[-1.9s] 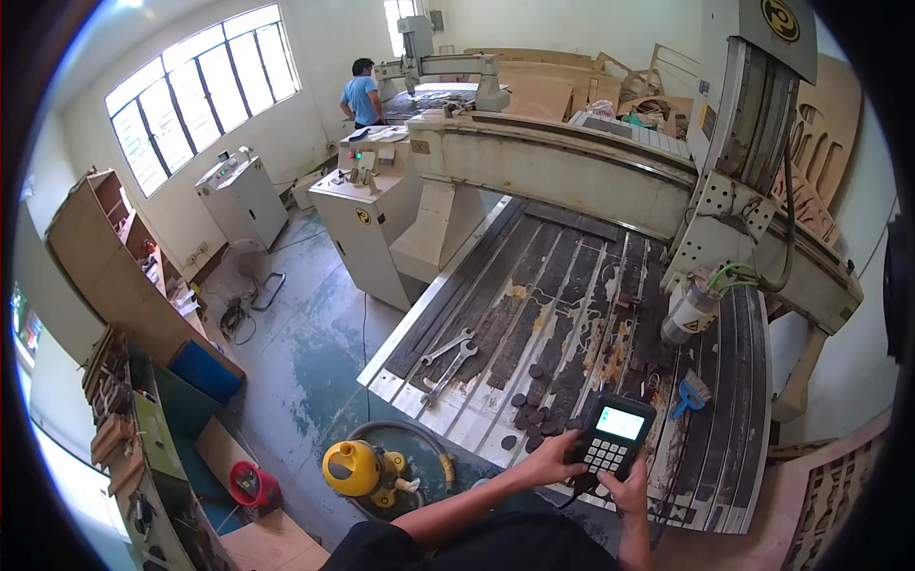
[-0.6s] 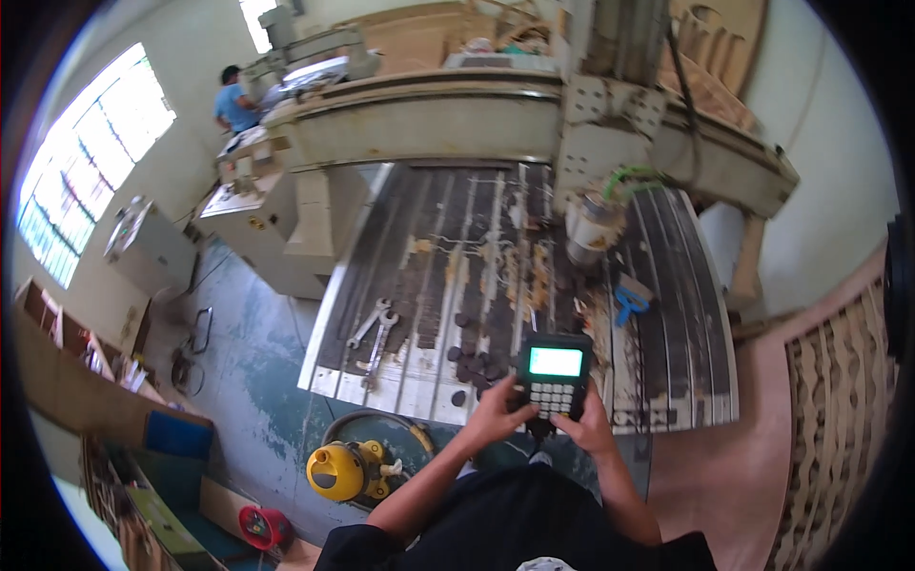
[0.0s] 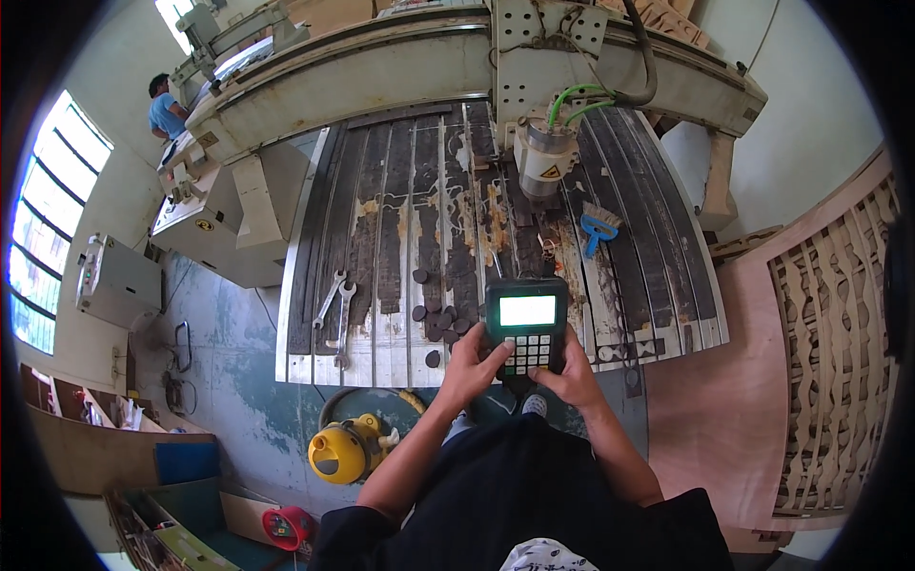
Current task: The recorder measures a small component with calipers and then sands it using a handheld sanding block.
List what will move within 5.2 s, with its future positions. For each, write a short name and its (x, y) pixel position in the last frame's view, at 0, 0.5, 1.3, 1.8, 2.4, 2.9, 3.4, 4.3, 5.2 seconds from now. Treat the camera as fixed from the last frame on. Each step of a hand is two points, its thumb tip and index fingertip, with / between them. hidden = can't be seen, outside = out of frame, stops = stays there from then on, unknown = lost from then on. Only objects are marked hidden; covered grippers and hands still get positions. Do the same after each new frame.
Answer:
left hand: (510, 342)/(502, 332) (512, 356)/(501, 330) (515, 374)/(504, 338) (515, 377)/(506, 338) (512, 380)/(505, 336) (513, 376)/(505, 338) (509, 374)/(501, 338) (502, 377)/(497, 338) (502, 378)/(495, 340)

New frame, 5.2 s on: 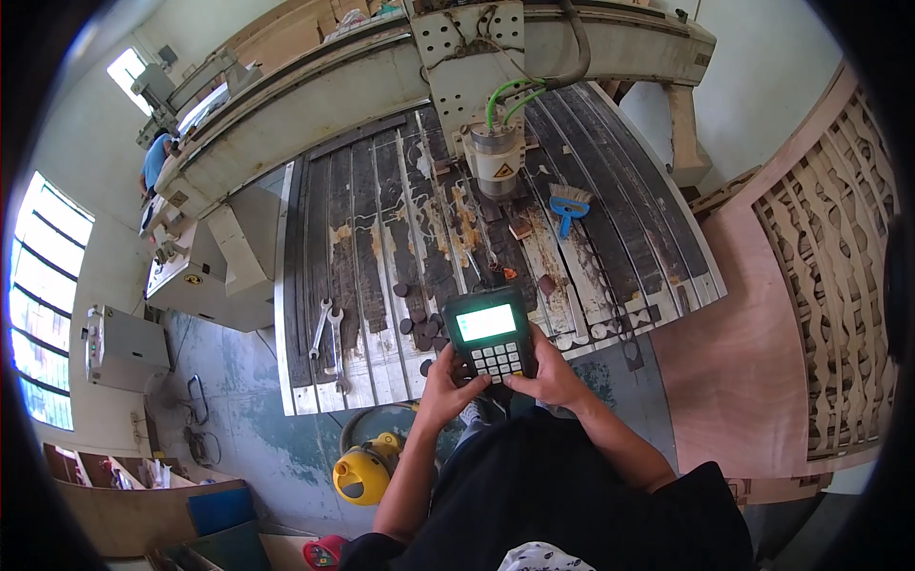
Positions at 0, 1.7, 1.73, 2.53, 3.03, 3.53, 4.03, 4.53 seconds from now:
CNC keypad controller: (489, 337) (369, 329) (364, 334) stops
dark brown wooden disc: (426, 368) (426, 368) (426, 368) (426, 368) (442, 363) (445, 354) (444, 358) (452, 368)
left hand: (487, 377)/(475, 341) (367, 336)/(365, 336) (368, 337)/(367, 337) (388, 356)/(376, 352) (448, 374)/(440, 358) (454, 366)/(449, 347) (451, 367)/(449, 355) (462, 378)/(460, 366)
right hand: (508, 378)/(510, 321) (517, 390)/(520, 362) (515, 390)/(519, 363) (478, 368)/(481, 354) (481, 368)/(486, 353) (459, 355)/(462, 346) (454, 361)/(458, 354) (462, 368)/(467, 365)

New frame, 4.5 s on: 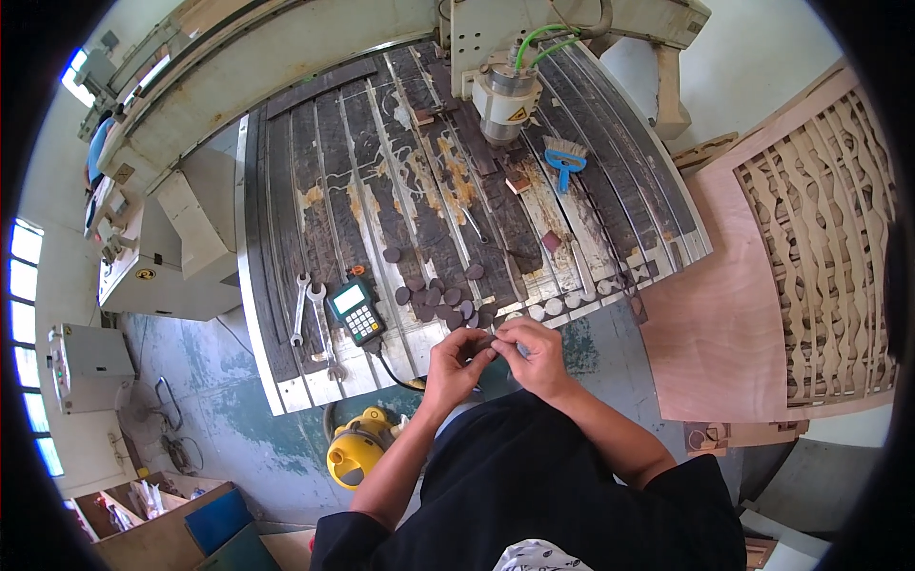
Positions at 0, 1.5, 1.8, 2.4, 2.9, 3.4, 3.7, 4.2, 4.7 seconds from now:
dark brown wooden disc: (485, 343) (477, 376) (477, 359) (482, 334) (512, 322) (528, 328) (538, 336) (544, 342) (535, 328)
thin dark flat file: (518, 254) (505, 252) (512, 247) (512, 241) (542, 292) (542, 280) (550, 326) (566, 313) (564, 285)
left hand: (492, 351)/(486, 338) (474, 377)/(464, 369) (477, 361)/(467, 352) (487, 334)/(482, 321) (499, 317)/(500, 303) (509, 320)/(516, 312) (518, 332)/(521, 323) (524, 335)/(524, 328) (531, 331)/(522, 313)
right hand: (497, 342)/(503, 338) (514, 256)/(512, 251) (519, 252)/(517, 248) (522, 249)/(515, 246) (539, 296)/(538, 282) (546, 289)/(558, 283) (554, 295)/(565, 292) (552, 300)/(560, 298) (558, 286)/(567, 273)

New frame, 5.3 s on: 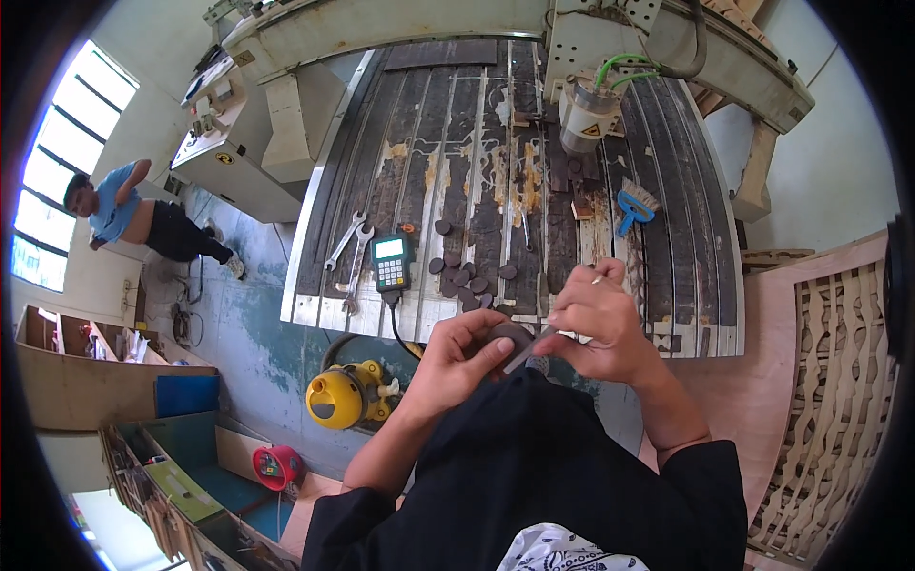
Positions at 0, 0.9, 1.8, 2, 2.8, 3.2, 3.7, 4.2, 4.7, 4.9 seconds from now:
dark brown wooden disc: (510, 340) (518, 354) (512, 341) (515, 332) (507, 320) (521, 317) (466, 321) (486, 328) (498, 330) (500, 335)
thin dark flat file: (535, 344) (542, 340) (580, 327) (570, 314) (577, 302) (588, 304) (526, 335) (548, 351) (594, 345) (597, 348)
left hand: (508, 337)/(514, 327) (516, 352)/(523, 339) (513, 354)/(516, 332) (507, 346)/(506, 330) (497, 332)/(492, 301) (509, 323)/(507, 311) (449, 335)/(446, 324) (488, 340)/(486, 316) (492, 344)/(492, 327) (492, 345)/(494, 332)
right hand: (545, 331)/(569, 314) (552, 332)/(580, 315) (537, 333)/(537, 328) (535, 322)/(534, 319) (526, 322)/(529, 323) (540, 317)/(546, 308) (488, 332)/(486, 314) (507, 335)/(508, 314) (516, 349)/(521, 318) (516, 355)/(522, 322)

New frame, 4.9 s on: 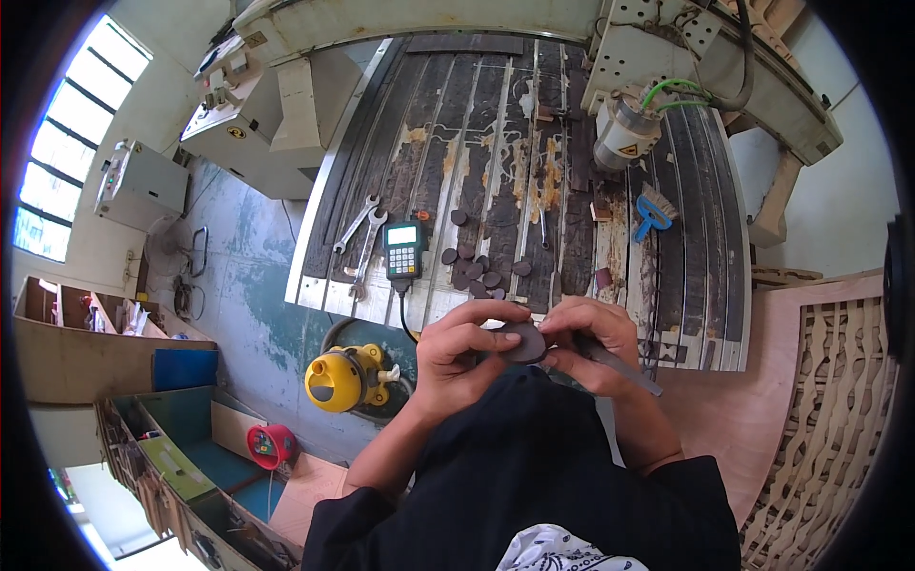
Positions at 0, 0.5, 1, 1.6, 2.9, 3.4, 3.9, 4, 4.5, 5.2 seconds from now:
dark brown wooden disc: (522, 343) (527, 337) (527, 335) (486, 330) (473, 423) (424, 518) (413, 544) (415, 544) (432, 545) (433, 535)
thin dark flat file: (618, 364) (617, 368) (614, 370) (606, 289) hidden hidden hidden hidden hidden hidden
metal utility knife: (555, 288) (555, 288) (555, 288) (555, 288) (570, 301) (458, 500) (466, 485) (462, 522) (477, 467) (490, 479)
left hand: (511, 351)/(517, 339) (523, 356)/(514, 315) (515, 352)/(509, 320) (485, 342)/(479, 325) (484, 425)/(471, 417) (429, 517)/(415, 524) (417, 541)/(403, 550) (419, 540)/(405, 549) (435, 540)/(418, 552) (441, 543)/(419, 516)
right hand: (536, 364)/(546, 331) (540, 356)/(549, 331) (542, 349)/(551, 328) (591, 295)/(595, 294) (579, 319)/(573, 308) (484, 512)/(462, 499) (483, 506)/(467, 494) (479, 534)/(458, 524) (493, 497)/(477, 484) (496, 506)/(485, 488)

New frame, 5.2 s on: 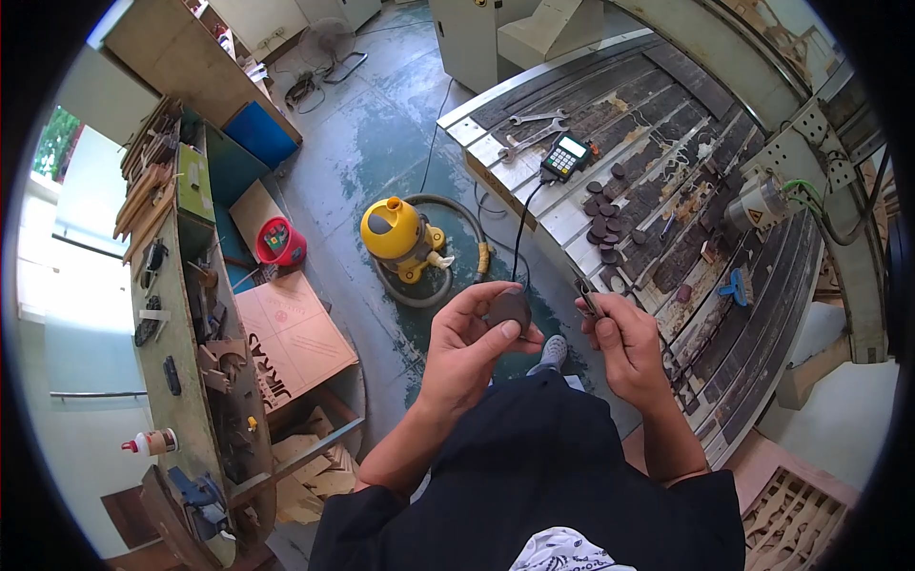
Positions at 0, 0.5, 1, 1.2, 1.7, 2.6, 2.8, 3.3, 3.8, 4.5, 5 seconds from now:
dark brown wooden disc: (509, 313) (522, 317) (528, 320) (528, 324) (526, 323) (523, 319) (523, 328) (529, 317) (536, 325) (533, 319) (536, 327)
metal utility knife: (589, 304) (572, 322) (572, 324) (571, 326) (573, 328) (579, 321) (604, 280) (580, 323) (575, 311) (570, 325) (580, 334)
left hand: (515, 324)/(513, 282) (517, 326)/(528, 289) (516, 323)/(537, 293) (516, 325)/(538, 299) (513, 325)/(536, 300) (527, 325)/(528, 293) (525, 337)/(526, 304) (522, 316)/(523, 294) (520, 318)/(515, 306) stops
right hand: (597, 317)/(586, 304) (587, 336)/(580, 303) (591, 342)/(586, 306) (593, 338)/(587, 305) (590, 339)/(585, 309) (603, 334)/(603, 297) (617, 308)/(621, 277) (595, 335)/(591, 305) (594, 325)/(588, 298) (590, 336)/(584, 308) (593, 337)/(588, 309)

